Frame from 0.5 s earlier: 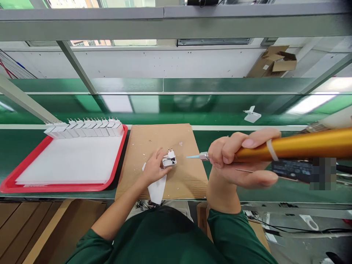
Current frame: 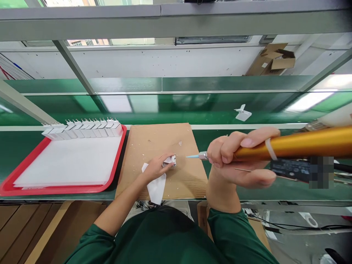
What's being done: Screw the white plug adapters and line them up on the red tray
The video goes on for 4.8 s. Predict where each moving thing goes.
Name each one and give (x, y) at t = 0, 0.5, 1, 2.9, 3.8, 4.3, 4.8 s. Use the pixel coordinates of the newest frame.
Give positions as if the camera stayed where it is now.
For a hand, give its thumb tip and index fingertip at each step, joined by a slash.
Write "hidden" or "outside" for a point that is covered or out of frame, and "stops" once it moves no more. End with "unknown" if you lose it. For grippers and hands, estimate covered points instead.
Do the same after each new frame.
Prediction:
orange tool with blue tip: (289, 147) (289, 146) (288, 146) hidden (287, 135) (283, 135) (279, 145)
white plug adapter: (169, 161) (169, 162) (170, 164) (35, 138) (45, 140) stops
white plug adapter: (243, 115) (243, 115) (243, 115) (243, 115) (182, 112) (178, 133) (162, 157)
left hand: (173, 163)/(175, 156) (172, 166)/(173, 159) (168, 163)/(173, 159) (50, 137)/(45, 137) (188, 118)/(177, 115) (172, 149)/(175, 139) (177, 164)/(169, 142)

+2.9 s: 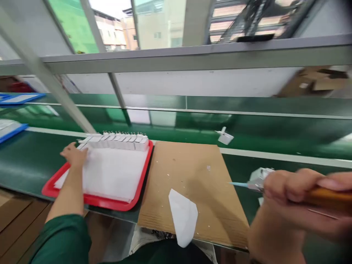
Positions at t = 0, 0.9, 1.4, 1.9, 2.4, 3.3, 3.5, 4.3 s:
white plug adapter: (84, 144) (91, 148) stops
white plug adapter: (225, 138) (210, 136) (203, 164) (199, 180) (192, 183) (211, 187) (213, 190) (214, 192)
left hand: (92, 144)/(88, 143) (218, 140)/(204, 135) (202, 174)/(204, 162) (209, 193)/(199, 166) (188, 176)/(192, 170) (207, 196)/(209, 179) (210, 198)/(214, 181) (213, 198)/(219, 185)

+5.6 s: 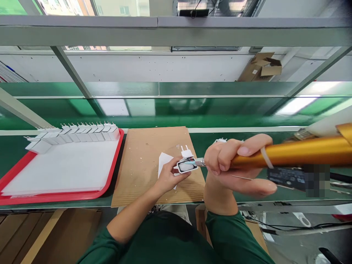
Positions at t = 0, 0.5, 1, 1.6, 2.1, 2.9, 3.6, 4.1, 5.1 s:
orange tool with blue tip: (286, 155) (285, 155) (284, 155) (283, 155) (283, 155) (271, 153) (275, 153) (278, 153) (279, 153)
white plug adapter: (187, 165) (191, 165) (190, 165) (190, 165) (189, 166) (165, 165) (165, 166) stops
left hand: (190, 174)/(187, 160) (197, 174)/(192, 158) (197, 174)/(192, 158) (195, 174)/(191, 159) (193, 175)/(187, 159) (169, 173)/(166, 159) (171, 172)/(167, 163) (167, 169)/(169, 169) (164, 171)/(168, 172)
right hand: (271, 194)/(245, 159) (274, 186)/(244, 158) (276, 187)/(245, 160) (274, 187)/(244, 160) (275, 187)/(245, 160) (272, 190)/(243, 157) (274, 187)/(243, 158) (274, 190)/(244, 156) (274, 191)/(243, 155)

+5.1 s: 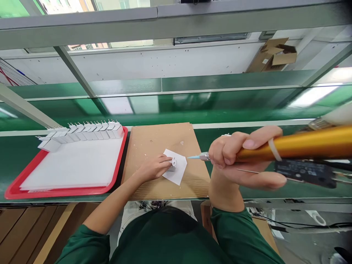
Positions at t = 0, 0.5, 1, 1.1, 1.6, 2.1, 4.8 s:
orange tool with blue tip: (291, 147) (291, 146) (289, 146) (288, 146) (286, 147) (284, 147) hidden
white plug adapter: (172, 163) (170, 163) (171, 164) (171, 164) (167, 165) (168, 164) (56, 145)
right hand: (286, 188)/(251, 149) (285, 187)/(251, 150) (277, 181)/(250, 150) (286, 183)/(250, 151) (279, 178)/(250, 151) (272, 177)/(251, 151) unknown

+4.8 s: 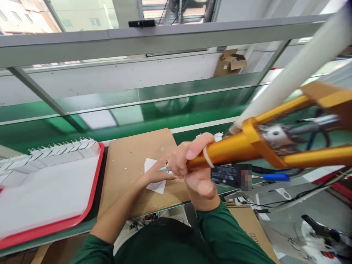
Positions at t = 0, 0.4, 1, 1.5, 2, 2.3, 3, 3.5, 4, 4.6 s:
orange tool with blue tip: hidden (221, 151) (220, 151) (219, 152) (219, 152) (221, 151) (223, 151) (223, 151) (225, 158) (225, 157)
white plug adapter: hidden (154, 173) (155, 176) (159, 176) (159, 171) (154, 169) (153, 171) (153, 170) (162, 169) (172, 171)

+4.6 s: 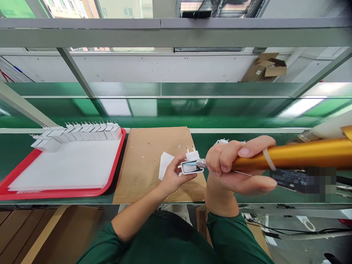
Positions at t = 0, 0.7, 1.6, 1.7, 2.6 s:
orange tool with blue tip: (288, 156) (286, 157) (286, 158) (285, 158) (269, 155)
white plug adapter: (191, 166) (191, 166) (190, 166) (189, 166) (165, 165)
left hand: (199, 176)/(189, 158) (198, 176)/(189, 158) (195, 176)/(188, 159) (194, 176)/(188, 159) (170, 173)/(168, 158)
right hand: (276, 187)/(248, 161) (277, 188)/(246, 161) (279, 187)/(248, 161) (276, 186)/(245, 160) (270, 194)/(247, 160)

